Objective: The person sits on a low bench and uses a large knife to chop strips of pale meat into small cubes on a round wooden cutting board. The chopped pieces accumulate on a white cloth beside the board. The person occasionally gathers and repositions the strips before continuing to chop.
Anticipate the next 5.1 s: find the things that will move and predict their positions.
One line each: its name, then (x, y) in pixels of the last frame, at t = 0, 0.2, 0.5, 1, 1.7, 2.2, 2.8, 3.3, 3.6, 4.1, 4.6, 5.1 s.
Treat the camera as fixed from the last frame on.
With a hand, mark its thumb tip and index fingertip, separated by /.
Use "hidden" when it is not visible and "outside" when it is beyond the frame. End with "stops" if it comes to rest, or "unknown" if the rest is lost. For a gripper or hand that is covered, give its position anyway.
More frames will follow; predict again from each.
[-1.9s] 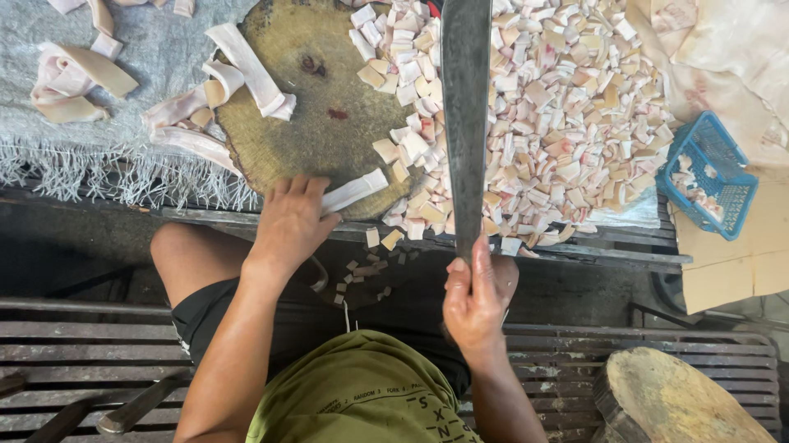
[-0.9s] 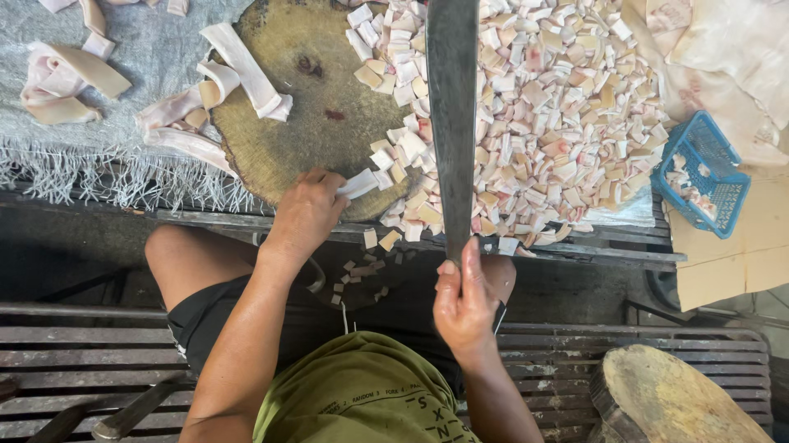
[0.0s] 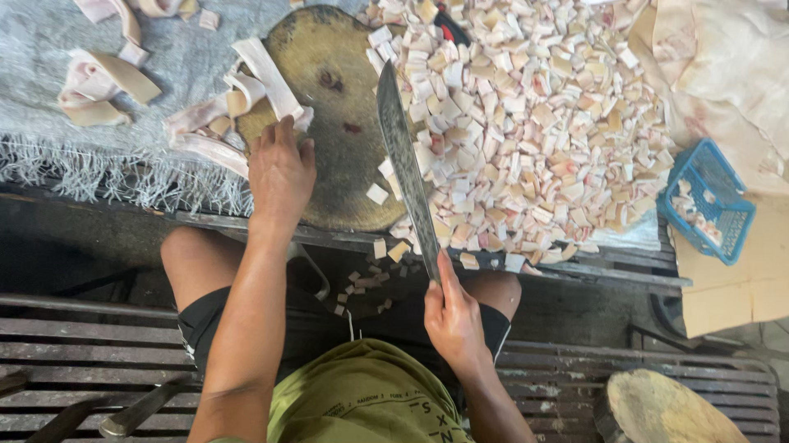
large steel knife: (409, 178) (375, 210) (411, 177) (392, 199) (485, 155) (447, 151) (469, 149) (452, 147) (408, 168) (401, 172) (406, 173) (407, 164)
long pale meat strip: (269, 76) (269, 76) (265, 67) (281, 86) (363, 197) (362, 200) (367, 200) (370, 198) (363, 202) (358, 204) hidden hidden
left hand: (308, 145)/(289, 118) (307, 112)/(266, 85) (295, 109)/(277, 92) (280, 92)/(283, 76) (304, 223)/(334, 209) (309, 227)/(332, 207) (326, 226)/(342, 210) (334, 222)/(349, 207) (336, 222)/(350, 210) (324, 216)/(342, 202) (277, 120)/(225, 93) (270, 112)/(256, 113)
right hand: (433, 288)/(444, 252) (427, 299)/(428, 261) (441, 268)/(448, 234) (437, 291)/(440, 255) (478, 275)/(498, 247) (462, 280)/(475, 246) (455, 279)/(476, 253) (446, 279)/(464, 253) (439, 283)/(448, 250) (429, 290)/(440, 254) (435, 264)/(439, 231) (438, 256)/(442, 224)

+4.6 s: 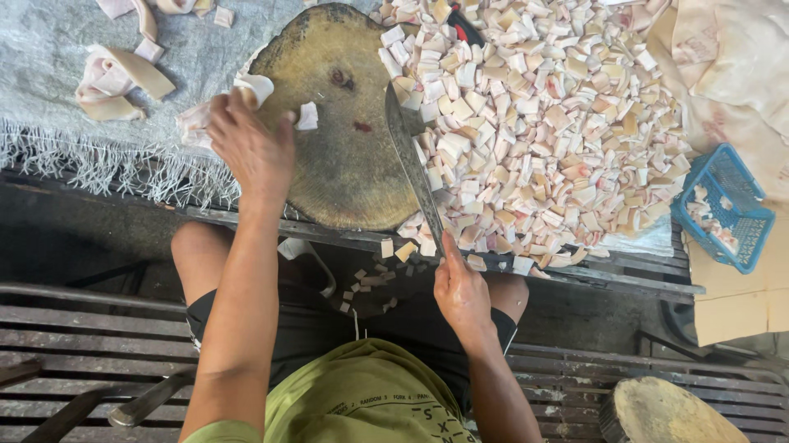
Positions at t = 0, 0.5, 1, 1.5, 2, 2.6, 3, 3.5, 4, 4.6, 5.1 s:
large steel knife: (415, 172) (417, 164) (420, 165) (395, 186) (416, 171) (469, 150) (444, 154) (448, 148) (463, 146) (385, 204) (387, 229)
curled pale meat strip: (253, 90) (268, 88) (377, 190) (377, 196) (295, 144) (385, 193) (359, 201) (363, 204) (376, 200) (377, 200) hidden
left hand: (289, 117)/(238, 90) (282, 109)/(268, 110) (382, 208)/(374, 177) (372, 213)/(367, 192) (298, 145)/(288, 148) (362, 215)/(367, 188) (323, 225)/(325, 198) (338, 231)/(336, 212) (358, 223)/(356, 208) (365, 222)/(362, 204) (348, 218)/(340, 206)
right hand: (443, 265)/(447, 231) (445, 256)/(451, 225) (448, 254)/(452, 220) (432, 277)/(440, 243) (445, 266)/(450, 231) (466, 267)/(486, 241) (459, 278)/(472, 245) (457, 279)/(473, 250) (455, 274)/(474, 248) (423, 288)/(431, 254) (434, 300)/(432, 269)

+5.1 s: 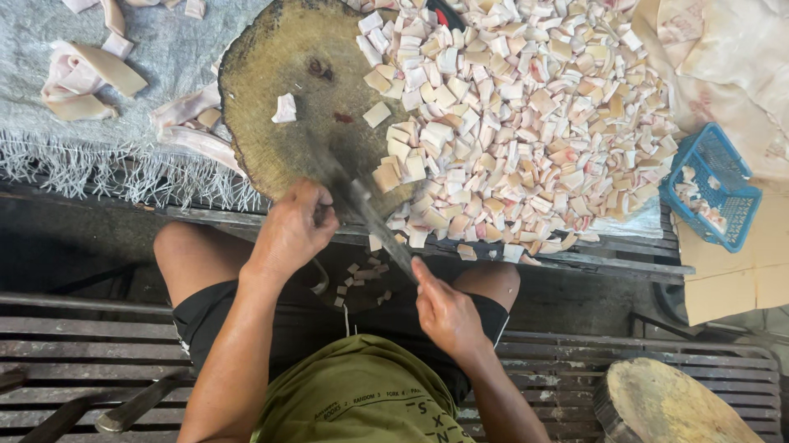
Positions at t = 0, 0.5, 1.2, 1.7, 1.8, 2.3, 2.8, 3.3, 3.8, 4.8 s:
large steel knife: (374, 221) (445, 131) (373, 106) (377, 127) stops
folded pink meat strip: (190, 133) (190, 133) (190, 133) (209, 140) (208, 144) (201, 144) (180, 98) (172, 91) (264, 106) hidden
bunch of pale meat strips: (86, 80) (86, 80) (86, 80) (86, 80) (86, 80) (86, 80) (98, 68) (103, 67) (174, 72) (261, 92)
coiled pink meat piece: hidden hidden (223, 54) (223, 54) (223, 54) (223, 54) (223, 54) (223, 54) (236, 61) (257, 71)
left hand: (333, 213)/(324, 200) (391, 174)/(392, 150) (259, 156)/(246, 134) (231, 179)/(200, 152) (233, 177)/(197, 149) (218, 180)/(176, 149) (152, 73)/(61, 69) (155, 90)/(107, 74) (220, 97)/(185, 69) (199, 83)/(184, 69)
right hand: (424, 291)/(421, 260) (456, 203)/(463, 164) (386, 176)/(387, 152) (227, 148)/(198, 115) (215, 139)/(202, 123) (207, 155)/(199, 129) (177, 92)/(172, 66) (121, 45)/(116, 35) (252, 63)/(254, 43) (256, 56)/(254, 51)

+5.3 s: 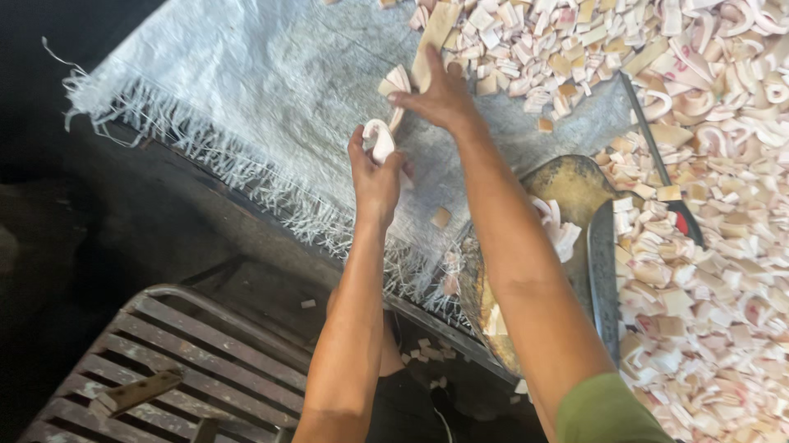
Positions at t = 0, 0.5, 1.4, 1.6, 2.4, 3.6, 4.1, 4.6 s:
large steel knife: (603, 289) (603, 289) (603, 289) (603, 289) (603, 289) outside outside outside
coiled pink meat piece: (380, 140) (380, 140) (507, 208) hidden hidden hidden hidden hidden
curved pale meat strip: (398, 91) (405, 116) hidden hidden hidden hidden hidden hidden
flat tan meat strip: (435, 37) (435, 37) (435, 37) (422, 84) (471, 202) (583, 375) (574, 374) (576, 370)
left hand: (398, 155)/(362, 126) (388, 163)/(352, 127) (487, 230)/(510, 215) (457, 195)/(466, 182) (456, 207)/(457, 188) (508, 356)/(536, 335) (489, 349)/(517, 338) (496, 346)/(522, 335)
right hand: (386, 96)/(427, 34) (393, 117)/(406, 115) (548, 191)/(559, 170) (408, 112)/(409, 98) (460, 273)/(458, 255) outside/(635, 431) outside/(619, 429) outside/(627, 434)

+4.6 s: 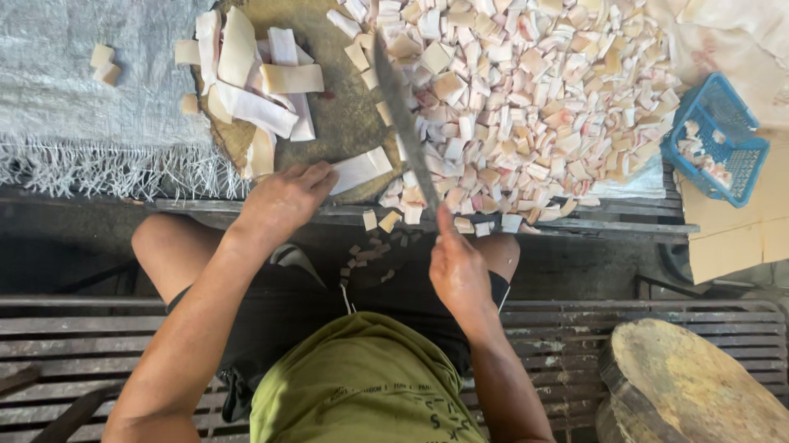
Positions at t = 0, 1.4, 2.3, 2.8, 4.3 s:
large steel knife: (404, 129) (388, 150) (382, 178) (420, 126) (396, 139)
flat tan meat strip: (357, 170) (373, 164) hidden hidden hidden
folded tan meat strip: (292, 79) (292, 79) (303, 76) (341, 100) (366, 169)
left hand: (308, 196)/(328, 173) (343, 183)/(360, 164) (277, 94)/(270, 45) (330, 119)/(333, 101) (341, 192)/(341, 169)
right hand: (440, 244)/(445, 204) (429, 248)/(429, 209) (434, 266)/(433, 226) (452, 217)/(456, 182) (432, 244)/(438, 204)

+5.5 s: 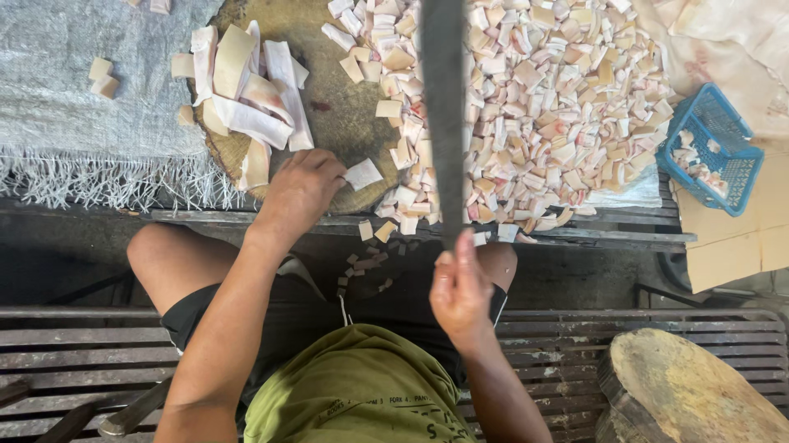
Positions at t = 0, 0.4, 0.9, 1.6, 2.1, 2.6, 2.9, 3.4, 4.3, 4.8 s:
large steel knife: (445, 129) (409, 146) (401, 141) (419, 137) (386, 152) (367, 173) (451, 143) (450, 137) (407, 126) (394, 149)
pinkish white meat strip: (253, 123) (259, 126) (266, 130) (362, 134) (352, 172) (385, 163) (390, 161) (369, 164) (362, 174) (364, 173)
left hand: (339, 183)/(340, 175) (264, 148)/(270, 97) (254, 142)/(241, 119) (328, 103)/(325, 72) (335, 195)/(325, 170) (301, 139)/(288, 110) (383, 182)/(372, 149) (346, 181)/(362, 157) (337, 199)/(342, 181) (327, 193)/(344, 182)
right hand: (447, 259)/(468, 227) (441, 264)/(450, 227) (440, 237)/(442, 201) (446, 234)/(455, 201) (418, 262)/(428, 224) (406, 268)/(411, 230) (456, 255)/(469, 218) (455, 250)/(473, 209) (432, 259)/(443, 231) (426, 260)/(432, 224)

